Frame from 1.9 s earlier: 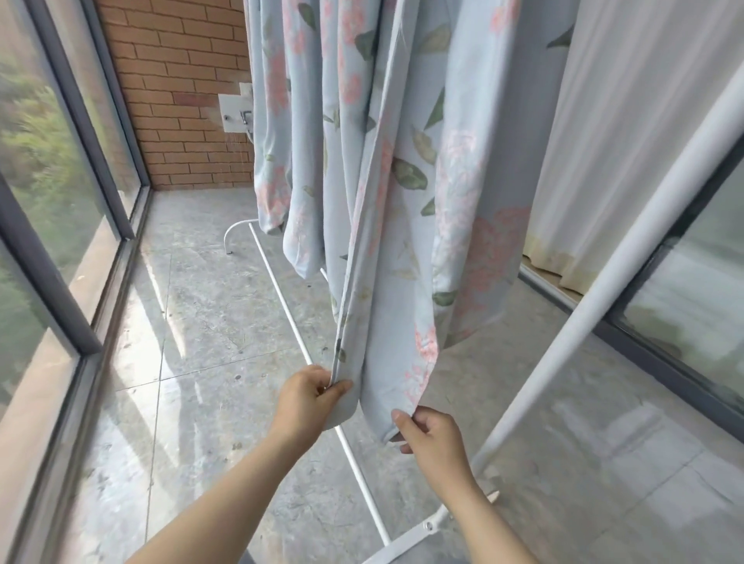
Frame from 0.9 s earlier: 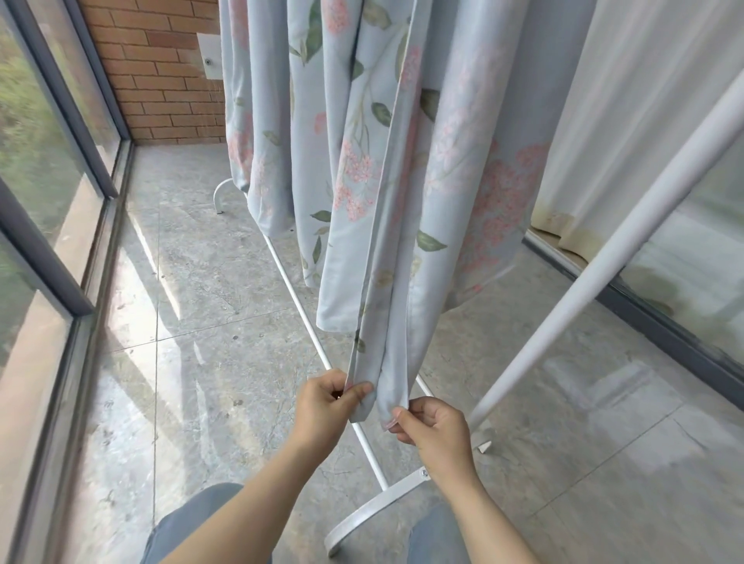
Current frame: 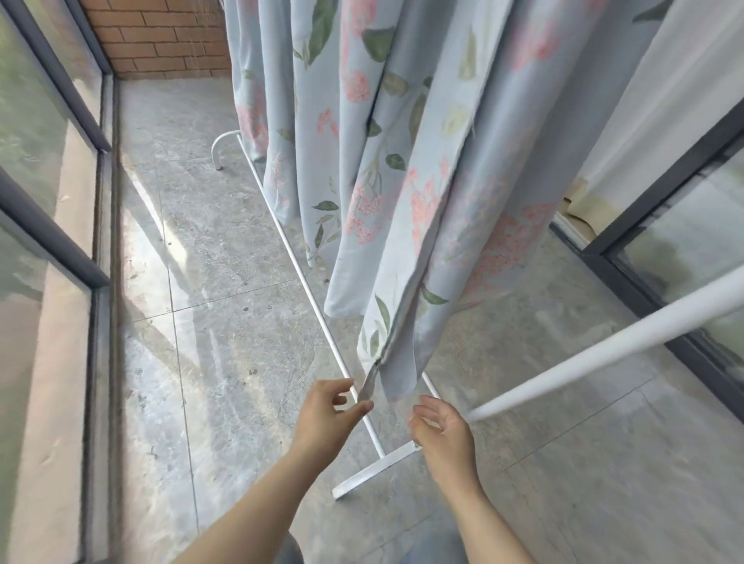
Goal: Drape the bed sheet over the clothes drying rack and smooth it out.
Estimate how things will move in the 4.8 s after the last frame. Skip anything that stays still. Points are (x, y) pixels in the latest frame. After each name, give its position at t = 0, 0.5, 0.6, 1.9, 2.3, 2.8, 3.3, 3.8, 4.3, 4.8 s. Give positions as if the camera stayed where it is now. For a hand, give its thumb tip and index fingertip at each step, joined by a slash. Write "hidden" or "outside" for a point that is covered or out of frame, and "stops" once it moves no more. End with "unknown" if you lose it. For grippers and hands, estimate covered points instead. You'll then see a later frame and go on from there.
left hand: (372, 400)/(362, 387) (387, 326)/(390, 320) (423, 298)/(433, 296) unknown
right hand: (409, 418)/(413, 400) (591, 383)/(573, 363) outside/(741, 354) unknown

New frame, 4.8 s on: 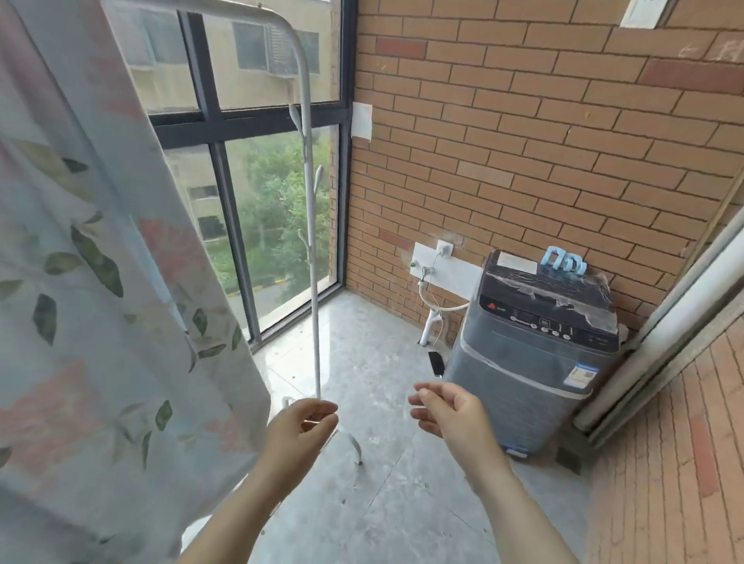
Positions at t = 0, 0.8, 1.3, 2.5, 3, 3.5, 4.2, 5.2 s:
light blue floral bed sheet: (105, 326) (105, 326) (105, 326) (105, 326) outside outside outside outside
left hand: (334, 417)/(338, 411) (305, 277)/(301, 277) (255, 219)/(243, 224) outside outside outside outside outside
right hand: (423, 391)/(414, 387) (350, 238)/(342, 239) (280, 171)/(273, 171) outside outside outside outside outside

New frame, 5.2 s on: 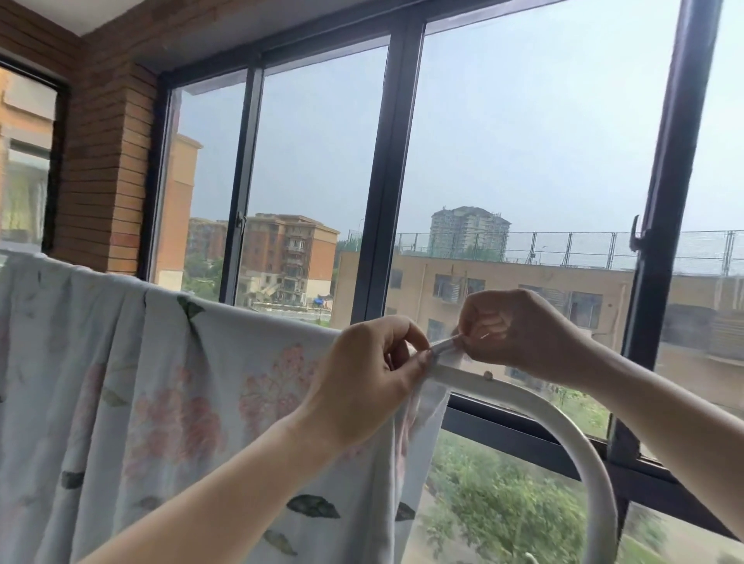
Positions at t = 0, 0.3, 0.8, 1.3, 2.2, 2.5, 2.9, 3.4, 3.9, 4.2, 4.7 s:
light blue floral bed sheet: (198, 407) (229, 430) (274, 456) (311, 481) outside outside outside outside outside outside outside
left hand: (440, 356)/(431, 362) (487, 373)/(483, 379) (557, 416)/(553, 432) (619, 512)/(614, 537) outside outside outside outside outside outside outside
right hand: (456, 345)/(461, 341) (500, 357)/(511, 356) (565, 385)/(569, 373) (550, 479)/(556, 502) outside outside outside outside outside outside outside

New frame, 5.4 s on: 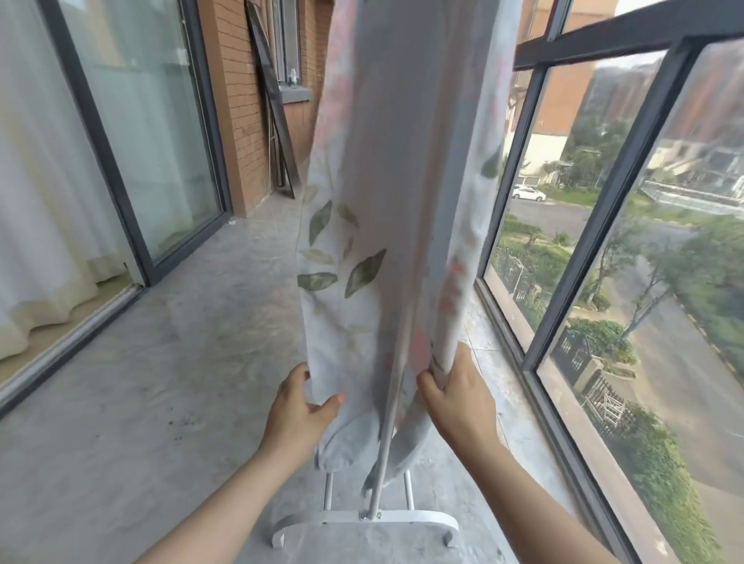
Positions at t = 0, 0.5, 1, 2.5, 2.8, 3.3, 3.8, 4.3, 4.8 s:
light blue floral bed sheet: (395, 221) (389, 311) (408, 313) (417, 359) (415, 367) (413, 379) (424, 343) (426, 251) (426, 251)
left hand: (349, 398)/(318, 371) (348, 449)/(343, 460) (349, 480)/(348, 491) (355, 504)/(347, 538) (359, 520)/(362, 536) (370, 521)/(366, 534) (366, 536)/(354, 554) (355, 525)/(345, 508) (397, 414)/(396, 410)
right hand: (430, 372)/(445, 359) (415, 439)/(420, 437) (458, 451)/(447, 472) (396, 510)/(406, 534) (381, 523)/(390, 544) (382, 525)/(398, 554) (381, 532)/(397, 559) (404, 533)/(405, 532) (463, 414)/(456, 419)

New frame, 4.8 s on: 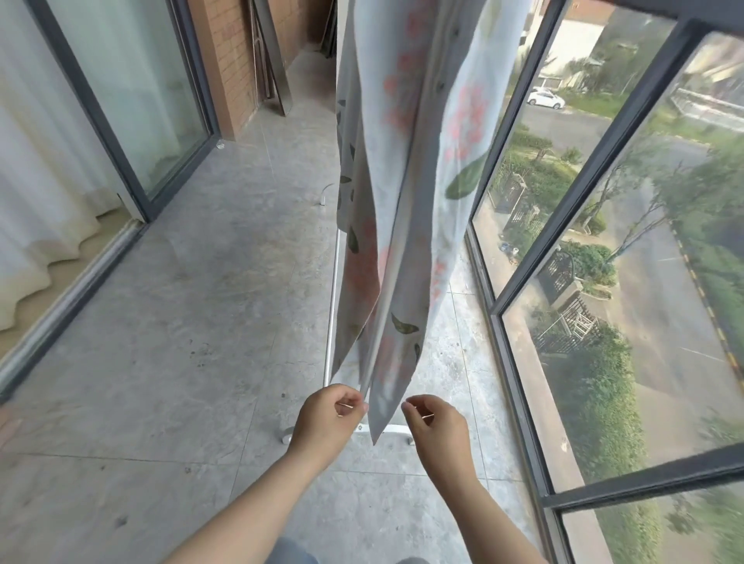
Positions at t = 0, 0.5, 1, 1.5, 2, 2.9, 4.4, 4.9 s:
light blue floral bed sheet: (407, 186) (407, 186) (407, 186) hidden hidden outside outside outside
left hand: (364, 402)/(364, 399) (387, 298)/(389, 290) outside unknown
right hand: (406, 403)/(402, 405) (476, 299)/(463, 307) outside unknown

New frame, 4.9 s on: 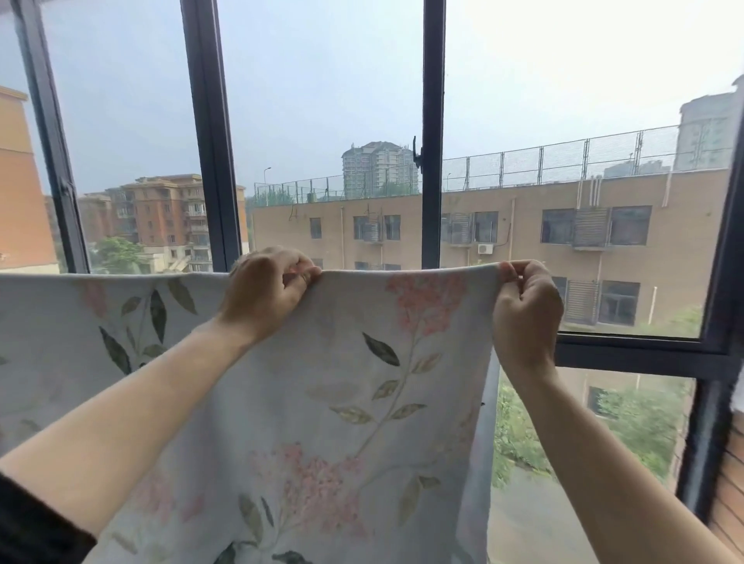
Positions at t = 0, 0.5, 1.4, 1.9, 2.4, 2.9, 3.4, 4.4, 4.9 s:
light blue floral bed sheet: (256, 413) (251, 421) (239, 442) (189, 448) (82, 443) (72, 450) (30, 405) (21, 353) outside
left hand: (314, 269)/(310, 271) (306, 269)/(301, 275) (333, 341)/(320, 343) (324, 410)/(319, 400) (261, 346)/(269, 335) (121, 334)/(123, 307) (97, 282)/(111, 274) (21, 270)/(51, 278) (1, 271)/(19, 289)
right hand: (512, 261)/(499, 274) (462, 290)/(460, 292) (480, 395)/(474, 411) (419, 475)/(426, 471) (320, 360)/(321, 355) (203, 286)/(203, 279) (210, 285)/(216, 288) (134, 261)/(153, 294) (32, 256)/(53, 286)

